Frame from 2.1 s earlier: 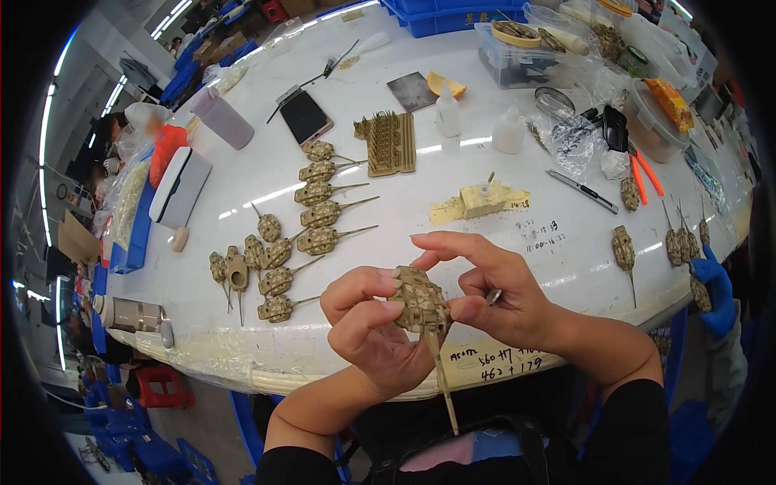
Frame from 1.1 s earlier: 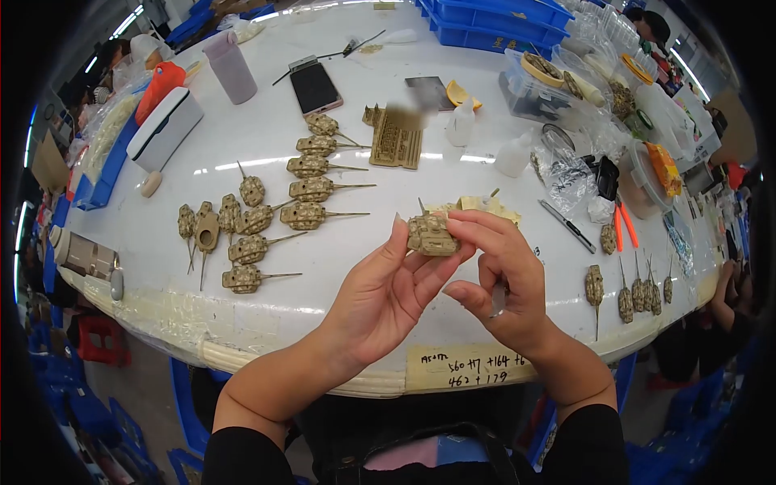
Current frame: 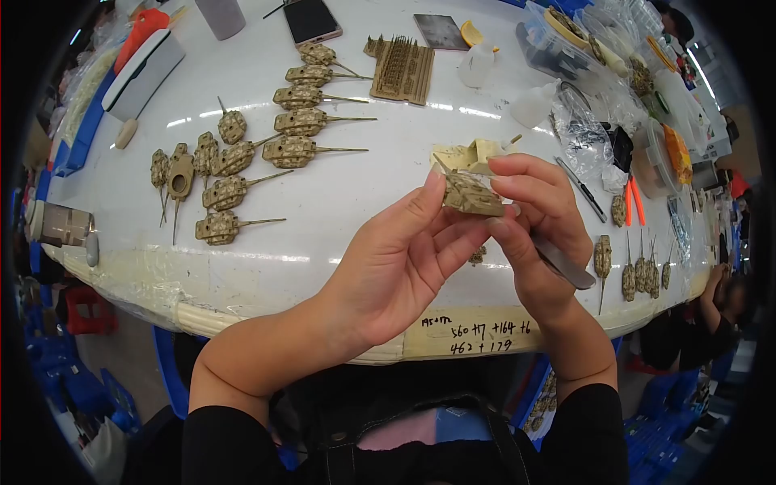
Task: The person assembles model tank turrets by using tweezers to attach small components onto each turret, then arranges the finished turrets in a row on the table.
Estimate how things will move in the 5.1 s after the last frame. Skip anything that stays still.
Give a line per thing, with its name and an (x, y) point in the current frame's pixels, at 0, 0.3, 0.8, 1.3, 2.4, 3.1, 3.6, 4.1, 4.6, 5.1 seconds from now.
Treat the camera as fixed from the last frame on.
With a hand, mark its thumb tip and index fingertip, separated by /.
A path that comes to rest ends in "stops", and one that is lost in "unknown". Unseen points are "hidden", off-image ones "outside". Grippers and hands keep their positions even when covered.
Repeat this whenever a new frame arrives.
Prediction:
camouflage model tank turret: (470, 195) (475, 196) (475, 197) (475, 198) (456, 179) (472, 196) (469, 197) (466, 194) (380, 104) (272, 75)
metal tweezers: (555, 258) (562, 264) (562, 266) (563, 265) (545, 147) (633, 255) (625, 256) (653, 211) (527, 150) (563, 168)
small thin glue applicator: (515, 139) (515, 139) (515, 139) (515, 139) hidden (554, 215) (546, 216) (589, 163) hidden hidden
left hand: (431, 171)/(475, 187) (434, 173)/(479, 188) (436, 176)/(479, 187) (434, 175)/(479, 189) (422, 158)/(460, 140) (445, 176)/(472, 156) (444, 177)/(472, 157) (439, 173)/(465, 153) (398, 132)/(341, 53) (307, 83)/(230, 71)
right hand: (488, 225)/(496, 182) (492, 231)/(497, 189) (490, 230)/(496, 195) (489, 232)/(496, 193) (533, 141)/(537, 137) (584, 210)/(576, 194) (563, 218)/(570, 196) (609, 156)/(601, 149) (521, 145)/(533, 134) (542, 160)/(560, 134)

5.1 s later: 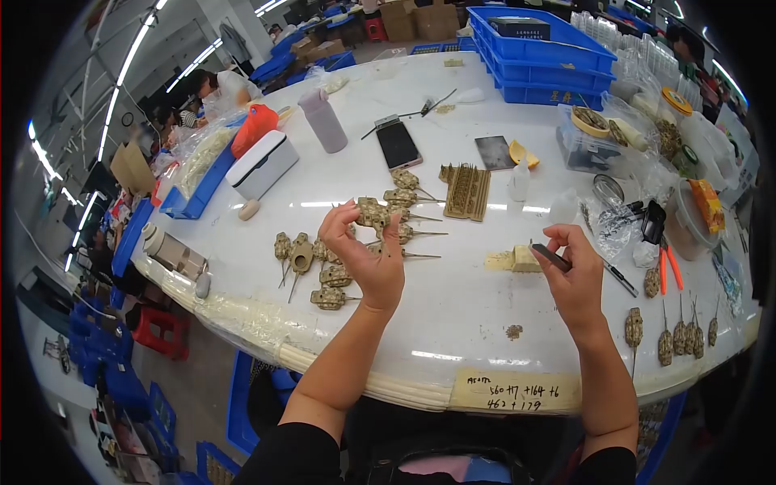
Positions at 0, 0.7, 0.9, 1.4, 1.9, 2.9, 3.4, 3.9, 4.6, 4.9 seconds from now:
camouflage model tank turret: (378, 215) (379, 210) (404, 206) (444, 231) (501, 286) (543, 290) (664, 355) (654, 350) stops
metal tweezers: (554, 258) (549, 270) (549, 277) (533, 291) (541, 276) (558, 273) (679, 330) (651, 329) (679, 446) hidden
left hand: (396, 219)/(358, 211) (393, 217)/(352, 203) (389, 211)/(389, 192) (416, 228)/(443, 204) (498, 289)/(488, 237) (488, 290)/(476, 242) outside unknown
right hand: (539, 255)/(549, 235) (532, 263)/(539, 243) (532, 263)/(538, 249) (516, 274)/(519, 268) (522, 287)/(523, 272) (542, 290)/(547, 268) (668, 342)/(670, 337) (652, 342)/(664, 328) (689, 427)/(692, 419) unknown

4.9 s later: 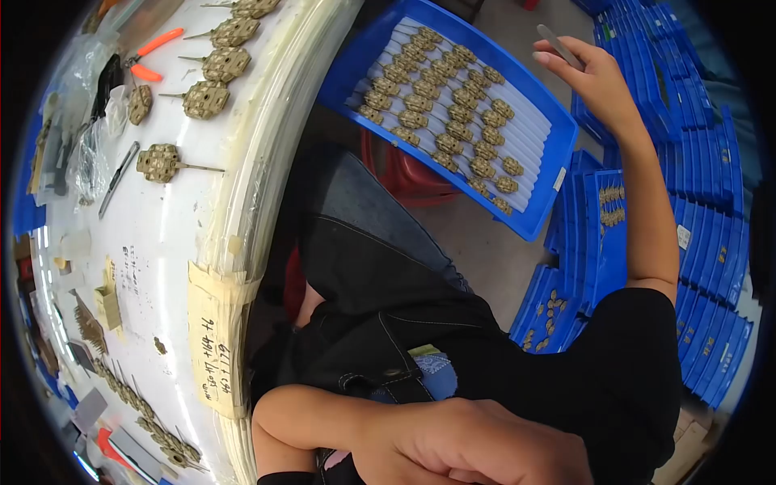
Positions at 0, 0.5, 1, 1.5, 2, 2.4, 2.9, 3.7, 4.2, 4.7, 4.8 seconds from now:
camouflage model tank turret: (191, 453) (191, 453) (191, 453) (191, 453) (194, 456) (208, 451) outside (220, 440) (226, 450) (235, 454) (239, 452)
metal tweezers: (563, 50) (383, 114) (230, 384) (167, 425) (187, 453) (216, 456) outside (165, 246) (177, 240) stops
silver and black utility knife: (119, 178) (119, 178) (119, 178) (119, 178) (119, 178) (119, 178) (119, 178) (119, 178) (113, 188) (101, 185) (59, 209)
right hand: (542, 57)/(540, 47) (337, 140)/(324, 130) (213, 419)/(203, 419) (177, 449)/(174, 448) (190, 463)/(183, 462) (204, 454)/(195, 456) (211, 484)/outside (158, 287)/(147, 274) (89, 225)/(87, 215) (98, 201)/(96, 194) (58, 237)/(53, 238)

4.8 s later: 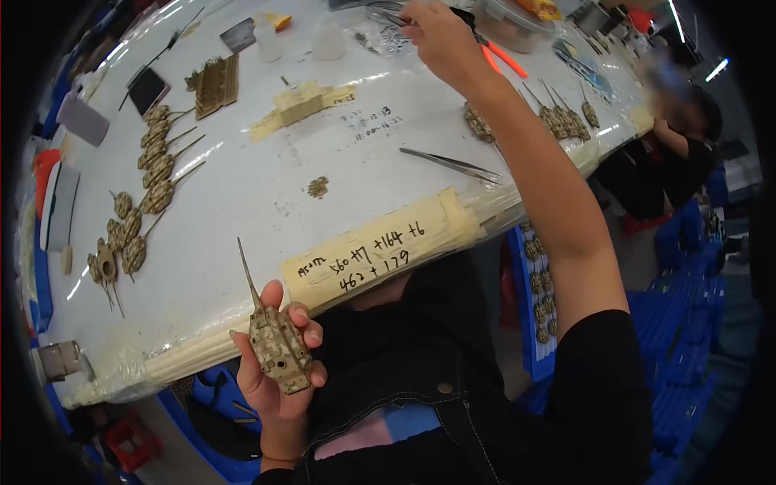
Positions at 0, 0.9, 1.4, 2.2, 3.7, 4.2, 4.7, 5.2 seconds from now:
camouflage model tank turret: (280, 348) (458, 264) (500, 229) (485, 200) (477, 203) (480, 198) (499, 209) (499, 193)
silver and black utility knife: (395, 18) (459, 292) (464, 282) hidden hidden hidden hidden (605, 207)
left hand: (229, 328)/(274, 277) (455, 259)/(433, 228) (483, 221)/(480, 202) (458, 195)/(463, 162) (461, 209)/(455, 170) (467, 210)/(460, 168) (479, 217)/(472, 172) (480, 188)/(475, 178)
right hand: (409, 30)/(401, 21) (477, 286)/(471, 282) (477, 279)/(477, 281) (485, 263)/(484, 268) (488, 251)/(485, 261) (486, 255)/(483, 264) (490, 248)/(489, 259) (585, 206)/(576, 186)

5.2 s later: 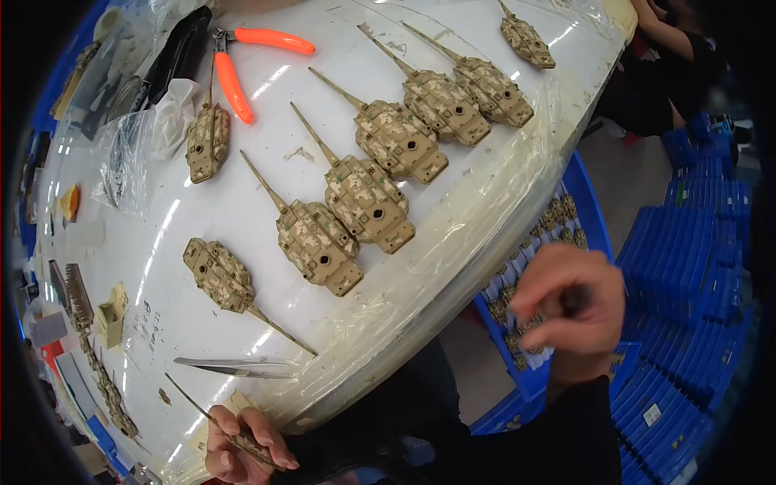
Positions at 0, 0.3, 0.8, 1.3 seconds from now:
camouflage model tank turret: (251, 447) (163, 441) (164, 447) outside
camouflage model tank turret: (445, 107) (445, 107) (456, 63) (206, 479)
silver and black utility knife: (575, 298) (492, 113) (528, 91) outside
left hand: (224, 451)/(225, 420) (154, 439)/(140, 412) (153, 448)/(137, 436) outside/(170, 441)
right hand: (492, 366)/(473, 316) (477, 137)/(445, 50) (469, 127)/outside outside/(175, 484)

